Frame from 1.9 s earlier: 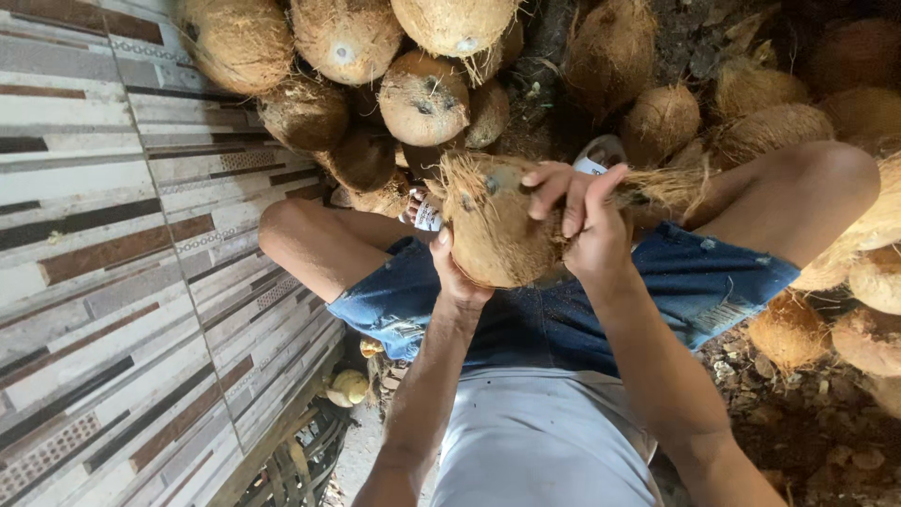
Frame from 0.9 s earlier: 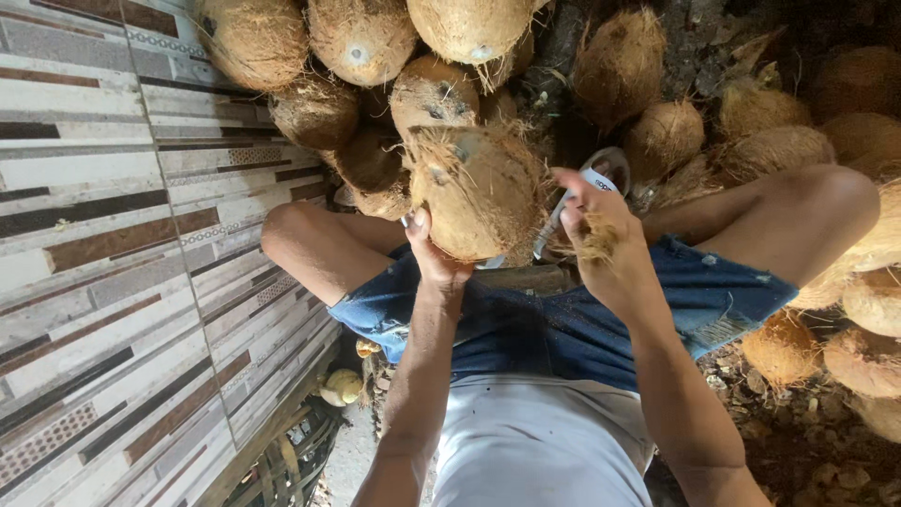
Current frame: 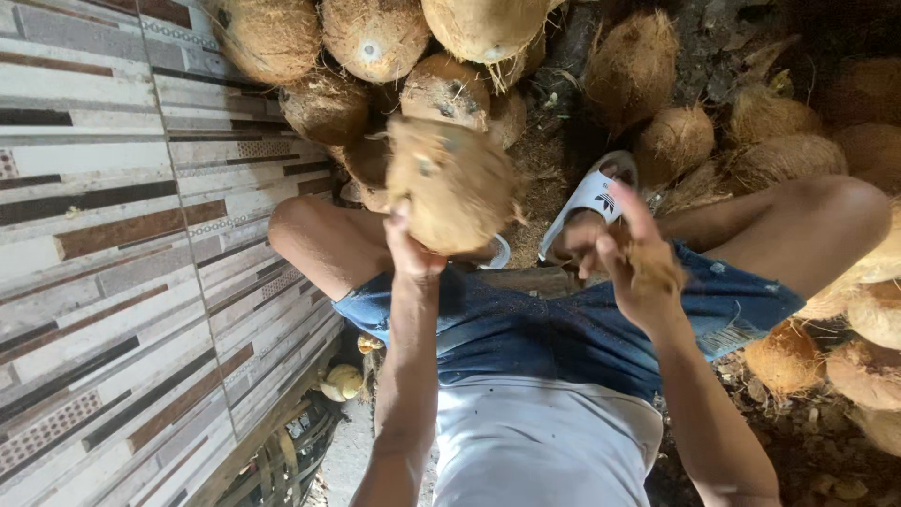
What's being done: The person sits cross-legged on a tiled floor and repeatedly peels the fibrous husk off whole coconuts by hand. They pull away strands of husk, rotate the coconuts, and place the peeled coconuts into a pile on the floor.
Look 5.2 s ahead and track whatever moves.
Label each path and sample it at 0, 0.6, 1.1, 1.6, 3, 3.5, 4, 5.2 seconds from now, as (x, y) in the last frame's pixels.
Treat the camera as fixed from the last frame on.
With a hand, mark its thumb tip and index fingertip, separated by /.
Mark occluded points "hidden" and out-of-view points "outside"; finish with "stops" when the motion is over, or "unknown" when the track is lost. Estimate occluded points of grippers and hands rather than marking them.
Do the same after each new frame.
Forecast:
round brown coconut: (450, 186) (542, 268) (557, 224) (548, 251) (550, 244) (543, 245) (560, 246) (529, 247)
bunch of husk fibers: (653, 269) (609, 206) (702, 192) (687, 264) (706, 268) (699, 273) (735, 275) (672, 267)
left hand: (395, 191)/(417, 161) (507, 258)/(536, 211) (482, 234)/(509, 183) (497, 211)/(539, 210) (499, 198)/(528, 195) (489, 215)/(519, 189) (496, 236)/(541, 215) (488, 306)/(493, 190)
right hand: (600, 244)/(609, 193) (554, 247)/(533, 207) (630, 181)/(634, 214) (622, 283)/(614, 286) (648, 230)/(635, 248) (654, 228)/(630, 255) (694, 217)/(654, 254) (602, 226)/(625, 268)

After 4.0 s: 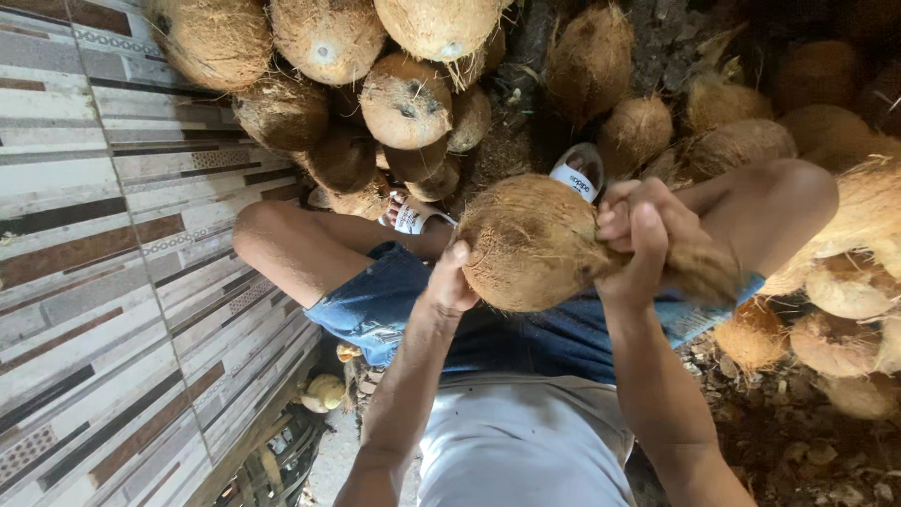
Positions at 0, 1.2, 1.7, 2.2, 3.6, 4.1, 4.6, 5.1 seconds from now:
round brown coconut: (528, 242) (494, 246) (488, 233) (507, 240) (520, 248) (505, 253) (517, 285) (526, 287)
bunch of husk fibers: (690, 262) (635, 257) (611, 226) (699, 227) (657, 238) (609, 231) (662, 288) (683, 281)
left hand: (463, 237)/(508, 213) (457, 308)/(455, 191) (447, 285)/(445, 185) (444, 217)/(494, 194) (414, 297)/(479, 172) (473, 270)/(489, 203) (476, 262)/(504, 226) (496, 254)/(533, 239)
right hand: (648, 208)/(614, 245) (565, 221)/(591, 260) (556, 219)/(564, 167) (672, 236)/(626, 273) (562, 198)/(539, 179) (531, 270)/(514, 200) (575, 269)/(588, 328) (604, 302)/(592, 315)

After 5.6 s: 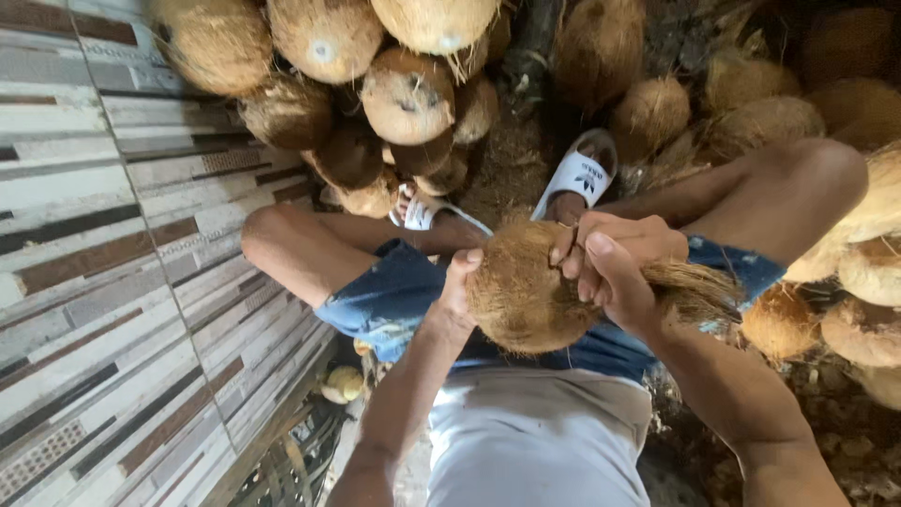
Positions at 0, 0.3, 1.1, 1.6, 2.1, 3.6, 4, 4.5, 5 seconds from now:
round brown coconut: (532, 286) (526, 250) (515, 264) (525, 267) (523, 258) (532, 249) (524, 252) (533, 263) (522, 253)
bunch of husk fibers: (686, 287) (652, 250) (629, 270) (650, 242) (596, 254) (660, 247) (613, 250) (667, 196) (623, 244)
left hand: (526, 253)/(572, 264) (490, 261)/(506, 195) (465, 257)/(492, 216) (479, 258)/(502, 226) (469, 234)/(511, 223) (481, 212)/(515, 216) (478, 213)/(511, 216) (489, 234)/(526, 230) (478, 224)/(505, 221)
right hand: (593, 242)/(601, 319) (573, 213)/(584, 219) (563, 230)/(585, 266) (571, 229)/(593, 260) (542, 285)/(544, 196) (607, 225)/(588, 221) (557, 230)/(551, 193) (619, 170)/(596, 162) (565, 244)/(587, 208)

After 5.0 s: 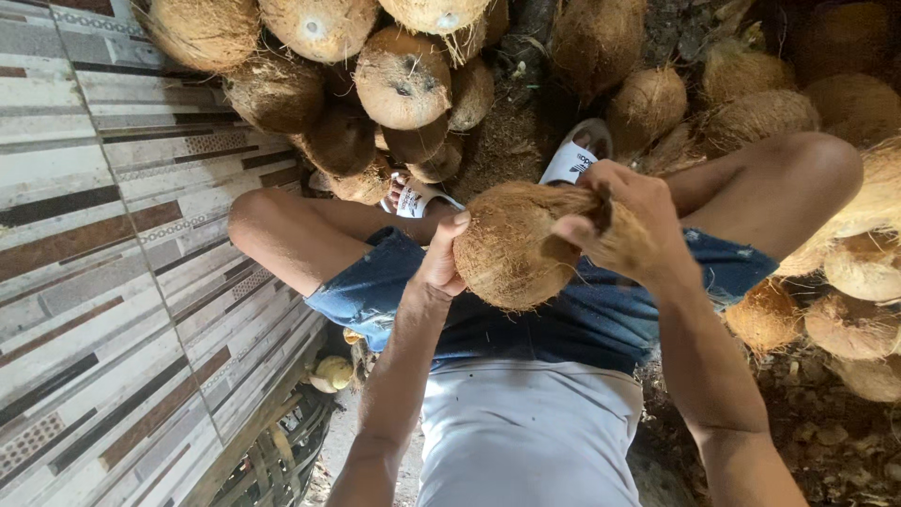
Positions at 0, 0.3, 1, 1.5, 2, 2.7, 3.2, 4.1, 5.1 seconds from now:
round brown coconut: (517, 245) (513, 258) (516, 257) (515, 242) (523, 208) (511, 215) (506, 244) (501, 244) (432, 212)
bunch of husk fibers: (619, 237) (622, 229) (643, 229) (680, 217) (697, 221) (694, 195) (743, 124) hidden (726, 183)
left hand: (473, 214)/(500, 211) (481, 214)/(511, 217) (481, 216)/(502, 209) (441, 176)/(520, 180) (458, 194)/(505, 181) (465, 206)/(483, 174) (465, 253)/(495, 192) (449, 236)/(485, 196) (379, 229)/(407, 190)
right hand: (562, 236)/(584, 199) (556, 230)/(573, 238) (562, 231)/(537, 218) (645, 195)/(599, 251) (643, 195)/(611, 260) (672, 180)/(639, 221) (687, 110)/(641, 179) unknown

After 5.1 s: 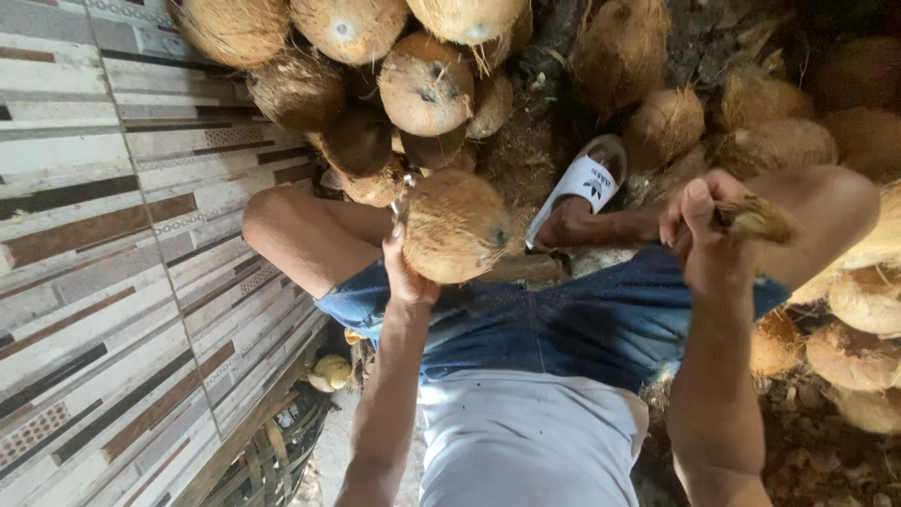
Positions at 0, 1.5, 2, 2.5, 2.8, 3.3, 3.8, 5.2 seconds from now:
round brown coconut: (453, 225) (382, 179) (486, 209) (518, 192) (509, 171) (515, 155) hidden (521, 156)
left hand: (401, 239)/(428, 201) (300, 162)/(332, 138) (432, 178)/(410, 177) (483, 147)/(498, 192) (474, 146)/(489, 171) (493, 129)/(492, 154) (607, 24)/(623, 38) (716, 46)/(686, 21)

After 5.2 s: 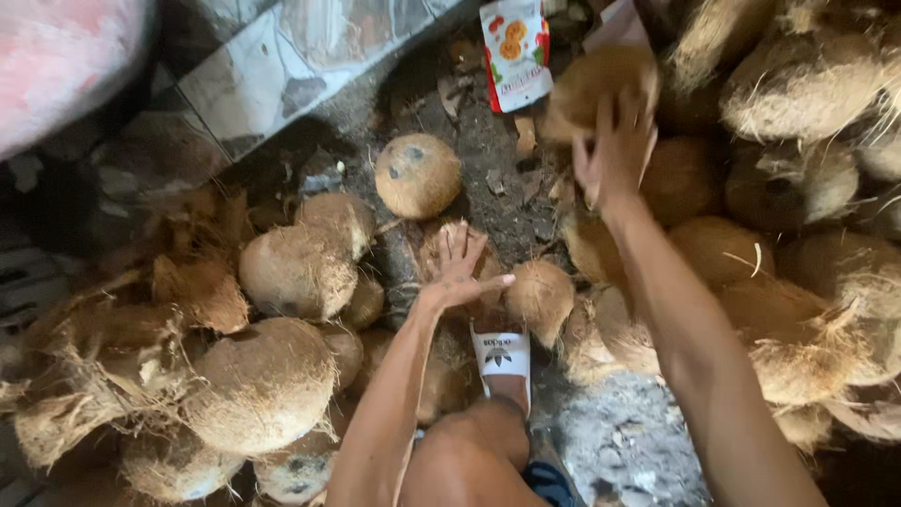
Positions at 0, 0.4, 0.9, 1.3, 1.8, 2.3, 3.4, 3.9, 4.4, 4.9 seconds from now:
shaggy fibrous coconut: (602, 96) (593, 140) (602, 133) (600, 130) (575, 150) (468, 270) outside outside outside outside
left hand: (512, 289)/(486, 242) (509, 281)/(487, 241) (501, 294)/(487, 240) (502, 291)/(488, 241) (509, 284)/(488, 240) (431, 303)/(388, 223) outside outside outside outside
right hand: (575, 136)/(607, 101) (554, 193)/(597, 100) (584, 168)/(589, 100) (584, 172)/(598, 96) (543, 191)/(597, 117) (480, 292)/(481, 199) outside outside outside outside

